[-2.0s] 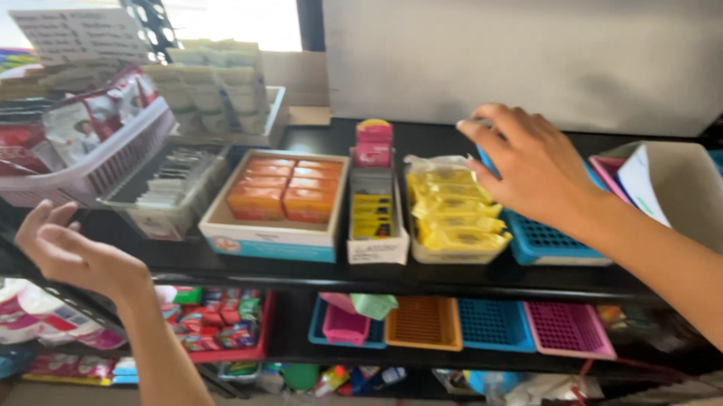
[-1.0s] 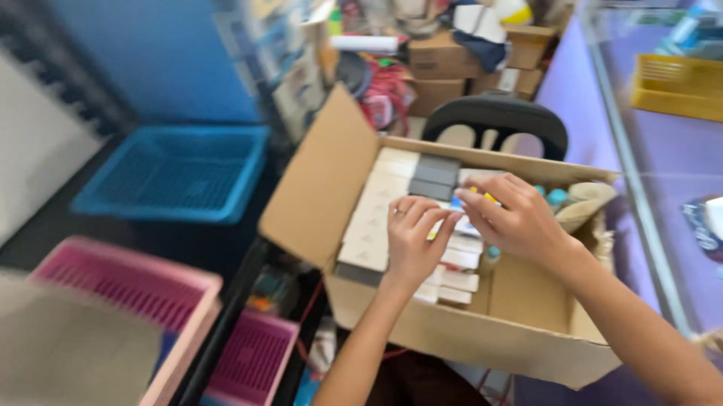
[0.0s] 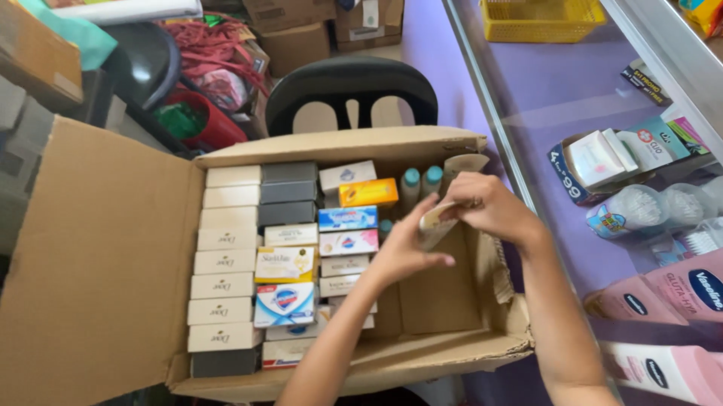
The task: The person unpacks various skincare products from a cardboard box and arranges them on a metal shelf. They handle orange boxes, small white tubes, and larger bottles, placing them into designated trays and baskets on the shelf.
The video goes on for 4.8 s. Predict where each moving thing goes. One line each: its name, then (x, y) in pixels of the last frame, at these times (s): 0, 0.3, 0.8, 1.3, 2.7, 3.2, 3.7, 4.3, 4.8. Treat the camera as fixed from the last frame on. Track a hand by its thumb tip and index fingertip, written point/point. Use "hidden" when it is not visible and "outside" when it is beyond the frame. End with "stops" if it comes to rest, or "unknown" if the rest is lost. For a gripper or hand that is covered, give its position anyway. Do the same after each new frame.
cream Aveeno baby lotion tube: (436, 223) (404, 219) (389, 215) (350, 265) hidden hidden hidden hidden hidden
cream Aveeno baby lotion tube: (461, 168) (458, 181) (458, 197) (430, 220) hidden hidden hidden hidden hidden
left hand: (450, 254)/(430, 190) (431, 238)/(427, 221) (417, 228)/(412, 215) (375, 257)/(372, 212) unknown
right hand: (448, 217)/(444, 209) (467, 161)/(468, 152) (466, 189)/(475, 181) (433, 168)/(433, 149) unknown

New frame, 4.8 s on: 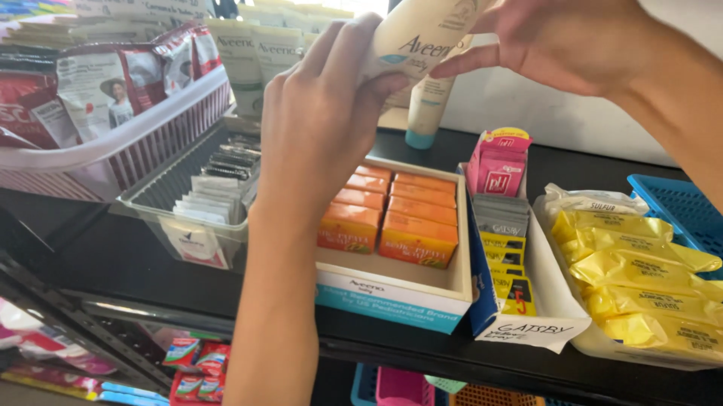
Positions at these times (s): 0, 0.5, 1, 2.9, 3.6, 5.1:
cream Aveeno baby lotion tube: (412, 47) (437, 46) (408, 69) (408, 67) (412, 58) hidden
left hand: (402, 72)/(374, 23) (353, 79)/(348, 69) (330, 86)/(339, 78) (324, 74)/(332, 52) (313, 48)/(315, 26) outside
right hand: (483, 6)/(436, 8) outside (418, 17)/(424, 9) (437, 0)/(445, 1) (393, 126)/(383, 106) unknown

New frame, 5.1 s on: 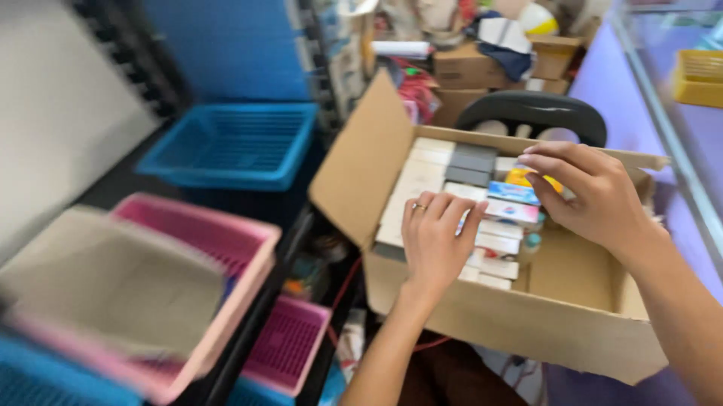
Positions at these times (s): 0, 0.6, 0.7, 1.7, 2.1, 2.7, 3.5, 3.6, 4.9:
large Aveeno bottle with blue cap: hidden (593, 149) (593, 149) (563, 188) (489, 142) (444, 165) (369, 223) (325, 268) hidden
large yellowish Aveeno bottle with blue cap: hidden (596, 177) (593, 188) (615, 162) (542, 143) (472, 172) (420, 193) (378, 223) hidden
left hand: (481, 203)/(471, 207) (586, 165)/(582, 157) (579, 166)/(576, 162) (587, 181)/(578, 159) (507, 138)/(480, 116) (463, 173)/(442, 153) (377, 216)/(359, 202) (340, 263)/(316, 240) unknown
right hand: (528, 178)/(525, 163) (587, 179)/(592, 155) (584, 181)/(586, 161) (598, 121)/(609, 110) (536, 109)/(554, 112) (452, 180)/(466, 150) (431, 190)/(416, 159) (391, 224)/(372, 184) unknown

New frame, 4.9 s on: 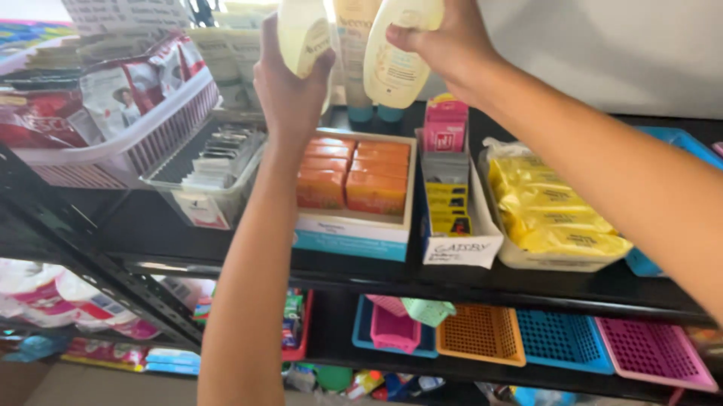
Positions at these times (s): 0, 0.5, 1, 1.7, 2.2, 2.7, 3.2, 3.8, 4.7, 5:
large Aveeno bottle with blue cap: (305, 34) (314, 38) (313, 58) (413, 71) (397, 95) (408, 83) stops
large yellowish Aveeno bottle with blue cap: (401, 47) (358, 90) (353, 90) (353, 90) (353, 90) (353, 90) (365, 89) (360, 77) (354, 102) (354, 102)
left hand: (330, 56)/(288, 15) (337, 60)/(287, 15) (338, 57)/(290, 18) (345, 130)/(350, 131) (349, 130)/(354, 130) (358, 97)/(348, 104) (373, 84)/(368, 26) (360, 73)/(347, 10) (696, 204)/(665, 202) outside
right hand: (388, 34)/(394, 10) (349, 88)/(360, 55) outside/(373, 7) (405, 31)/(417, 14) (388, 61)/(397, 37) (460, 129)/(454, 102) outside (463, 140)/(462, 116) outside outside

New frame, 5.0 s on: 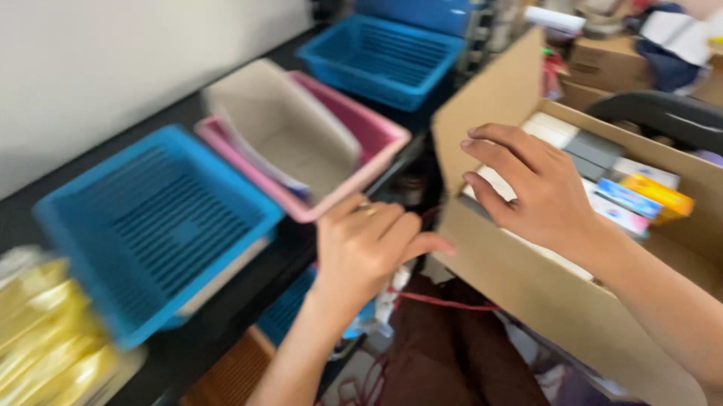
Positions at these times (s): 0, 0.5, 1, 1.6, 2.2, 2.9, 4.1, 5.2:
small Aveeno bottle with blue cap: hidden (631, 244) (639, 225) (651, 198) (475, 245) outside outside outside
small Aveeno bottle with blue cap: hidden (655, 223) (626, 229) (681, 199) (536, 220) (179, 370) outside outside
left hand: (451, 245)/(399, 248) (634, 227)/(634, 224) (613, 261)/(609, 260) (640, 174)/(651, 160) (543, 227)/(537, 214) outside outside outside
right hand: (471, 180)/(468, 151) (669, 205)/(678, 191) (624, 230)/(621, 217) (722, 192)/(715, 183) (560, 158)/(556, 164) (150, 366)/(148, 328) outside outside

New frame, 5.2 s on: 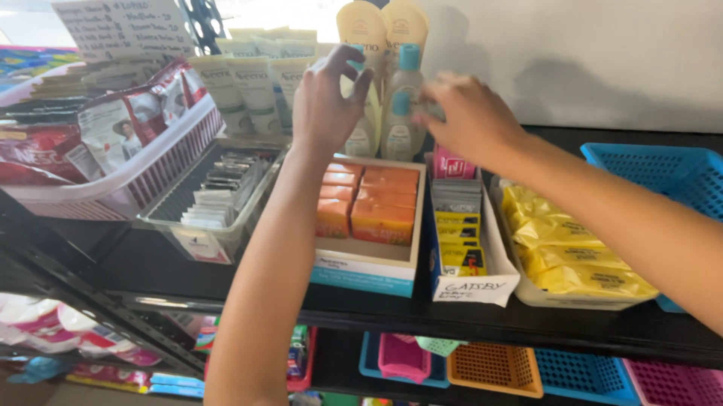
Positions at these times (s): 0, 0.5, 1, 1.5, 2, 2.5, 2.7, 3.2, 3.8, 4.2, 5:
white and blue tray of orange soap boxes: (364, 217) (357, 227) (348, 229) (344, 222) stops
narrow Gatsby sachet display box: (463, 228) (463, 228) (463, 228) (467, 232) (455, 229) (455, 228) (462, 229) (472, 236) (470, 241) (463, 233) (527, 264)
clear tub of yellow soap packets: (565, 246) (565, 246) (565, 246) (565, 246) (565, 246) (584, 241) (592, 244) (586, 248) (572, 254) stops
left hand: (371, 72)/(361, 57) (269, 209)/(258, 199) (274, 233)/(274, 230) (443, 264)/(427, 225) (429, 264)/(428, 225) (453, 281)/(433, 256) (453, 283)/(435, 268) (455, 294)/(436, 283) (267, 219)/(239, 207) (303, 238)/(280, 215) outside
right hand: (415, 118)/(426, 97) (395, 302)/(402, 277) (400, 296)/(403, 281) (488, 308)/(477, 292) (470, 295)/(460, 288) (586, 329)/(588, 277) (569, 314)/(589, 278) (545, 310)/(560, 303) (471, 323)/(478, 266) (451, 301)/(447, 280) outside

